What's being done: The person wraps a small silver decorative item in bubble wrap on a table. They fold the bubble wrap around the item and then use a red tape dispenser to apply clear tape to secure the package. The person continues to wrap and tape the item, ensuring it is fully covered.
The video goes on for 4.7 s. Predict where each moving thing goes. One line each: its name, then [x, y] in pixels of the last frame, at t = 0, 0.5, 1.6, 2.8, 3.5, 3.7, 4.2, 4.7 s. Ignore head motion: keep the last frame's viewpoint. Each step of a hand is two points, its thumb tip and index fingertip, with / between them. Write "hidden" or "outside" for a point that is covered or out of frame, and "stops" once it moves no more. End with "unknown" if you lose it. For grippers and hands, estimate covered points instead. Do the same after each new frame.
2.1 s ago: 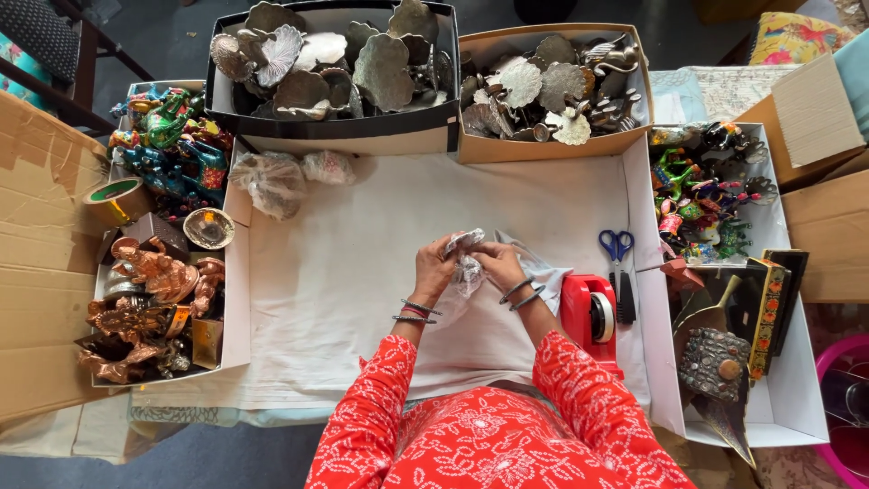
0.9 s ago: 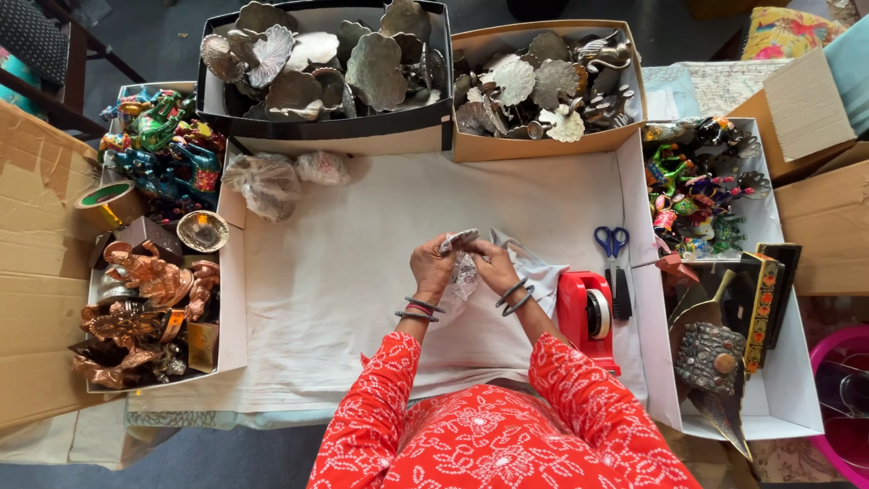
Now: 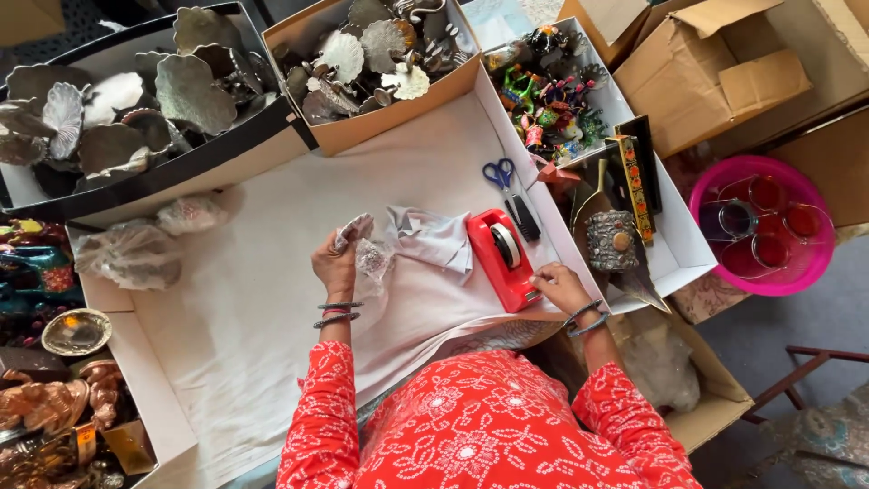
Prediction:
small silver item in bubble wrap: [364, 247] [367, 246] [357, 251] [357, 249] [352, 254] stops
left hand: [355, 229]/[350, 229] [357, 229]/[352, 226] [346, 241]/[343, 235] [342, 241]/[340, 233] [310, 266]/[305, 242] [323, 266]/[312, 247] [335, 264]/[323, 246] [332, 260]/[326, 248]
right hand: [532, 277]/[535, 276] [540, 281]/[543, 278] [423, 244]/[430, 238] [356, 232]/[378, 224] [396, 234]/[400, 233] [352, 246]/[349, 227] [342, 235]/[336, 238] [419, 234]/[412, 227]

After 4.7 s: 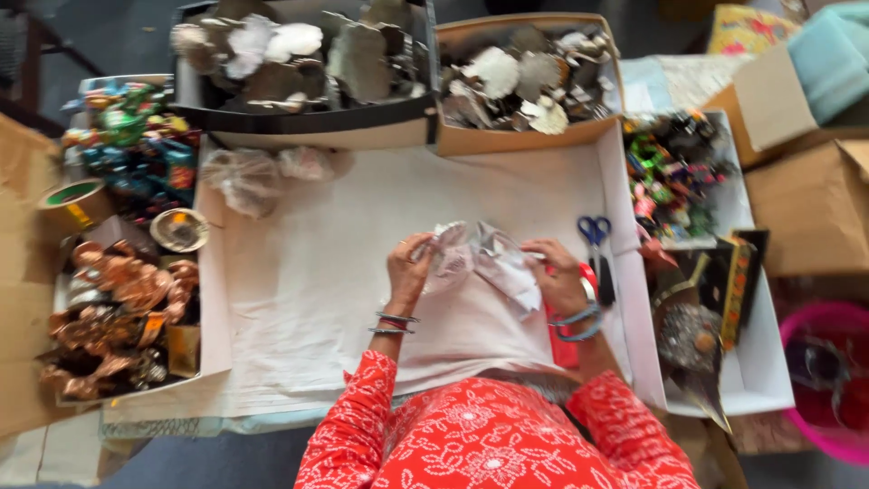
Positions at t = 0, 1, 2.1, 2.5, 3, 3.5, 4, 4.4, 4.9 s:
small silver item in bubble wrap: [448, 254] [464, 254] [461, 260] [466, 251] [472, 246] [471, 247] [458, 248] [462, 248] [466, 253]
left hand: [432, 246]/[432, 234] [451, 240]/[448, 232] [449, 247]/[446, 240] [451, 247]/[448, 240] [453, 240]/[453, 232] [454, 242]/[453, 234] [412, 245]/[409, 232] [455, 239]/[446, 227] [457, 240]/[455, 234]
right hand: [526, 257]/[522, 248] [607, 348]/[607, 343] [604, 339]/[614, 335] [455, 218]/[460, 212] [462, 223]/[465, 215] [478, 210]/[477, 201] [512, 258]/[511, 255] [469, 214]/[448, 203] [472, 239]/[464, 229]

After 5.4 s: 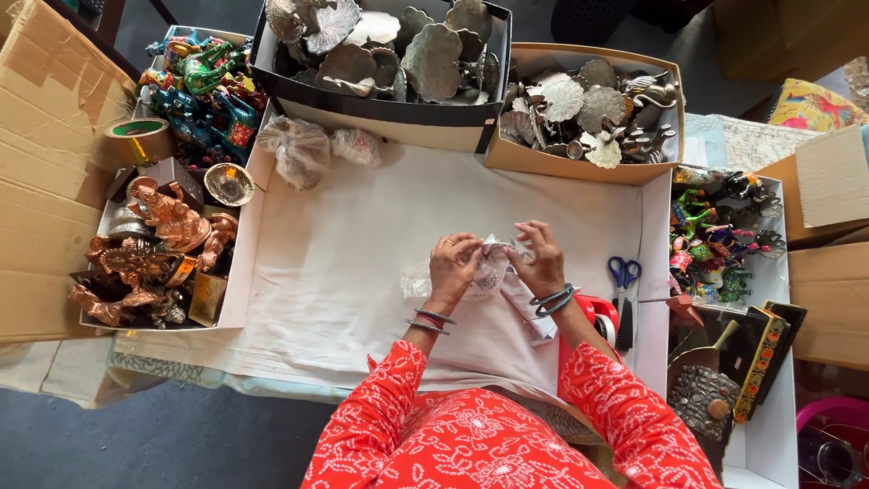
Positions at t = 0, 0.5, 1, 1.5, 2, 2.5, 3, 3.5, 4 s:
left hand: [481, 249]/[481, 243] [384, 286]/[381, 264] [428, 282]/[424, 260] [449, 280]/[455, 272] [467, 267]/[472, 261] [459, 244]/[455, 221] [475, 264]/[470, 254] [484, 261]/[478, 257] [483, 250]/[483, 243]
right hand: [505, 249]/[514, 225] [523, 278]/[521, 257] [461, 306]/[466, 273] [464, 284]/[455, 255] [474, 273]/[500, 228] [485, 258]/[492, 231] [490, 259]/[494, 231] [493, 258]/[494, 236] [495, 251]/[495, 238]

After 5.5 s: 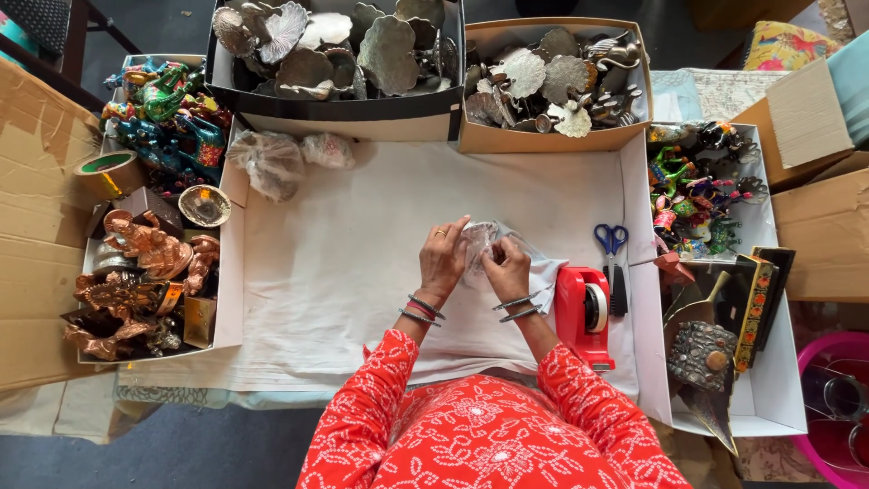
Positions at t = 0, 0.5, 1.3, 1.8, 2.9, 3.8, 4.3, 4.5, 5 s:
left hand: [463, 239]/[467, 218] [472, 252]/[471, 243] [476, 245]/[469, 246] [474, 247]/[467, 246] [472, 247]/[466, 247] [477, 258]/[469, 254] stops
right hand: [481, 250]/[495, 255] [477, 244]/[481, 239] [481, 285]/[495, 261] [511, 260]/[507, 257] [505, 257]/[509, 253] [478, 282]/[473, 270] [495, 291]/[506, 273] [478, 289]/[491, 270] [474, 280]/[490, 264]

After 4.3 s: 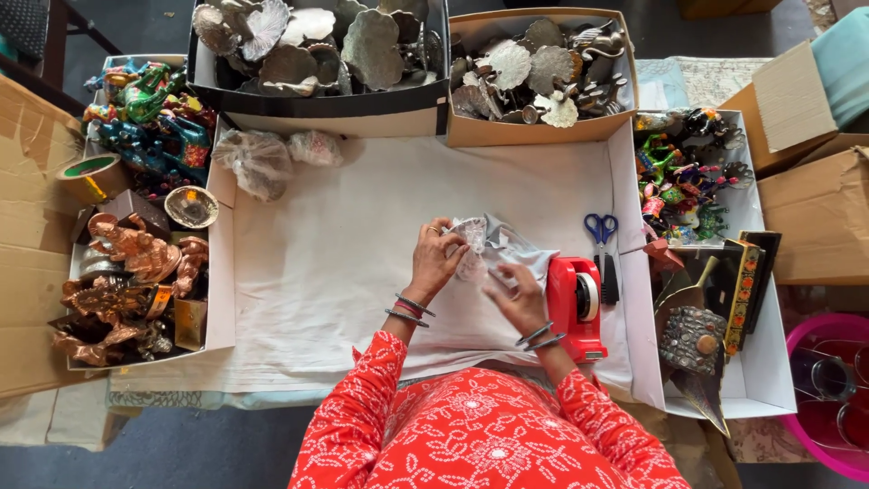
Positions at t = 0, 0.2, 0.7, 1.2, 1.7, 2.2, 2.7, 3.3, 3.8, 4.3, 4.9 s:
left hand: [469, 248]/[462, 246] [469, 249]/[463, 247] [468, 250]/[463, 248] [467, 250]/[462, 248] [467, 252]/[462, 250] [468, 251]/[460, 249] [462, 261]/[466, 252] [470, 265]/[458, 259] [454, 256]/[451, 247] [461, 269]/[461, 256] [456, 251]/[453, 222]
right hand: [490, 284]/[501, 266] [473, 283]/[486, 264] [468, 274]/[484, 258] [475, 277]/[482, 262] [481, 266]/[489, 267] [472, 255]/[489, 229] [473, 257]/[471, 243] [472, 266]/[477, 260] [472, 264]/[476, 243] [470, 264]/[475, 250] [469, 263]/[473, 250]

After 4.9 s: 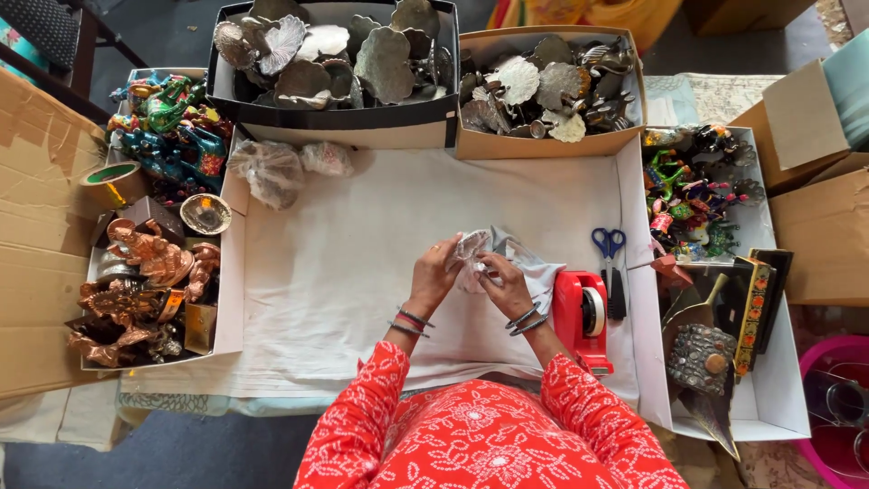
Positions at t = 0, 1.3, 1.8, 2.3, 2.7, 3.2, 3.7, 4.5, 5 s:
right hand: [476, 274]/[479, 261] [493, 253]/[486, 244] [474, 252]/[470, 230] [476, 245]/[479, 226] [469, 258]/[477, 254] [466, 253]/[472, 251] [476, 248]/[482, 241] [473, 265]/[483, 255] [491, 291]/[495, 284]

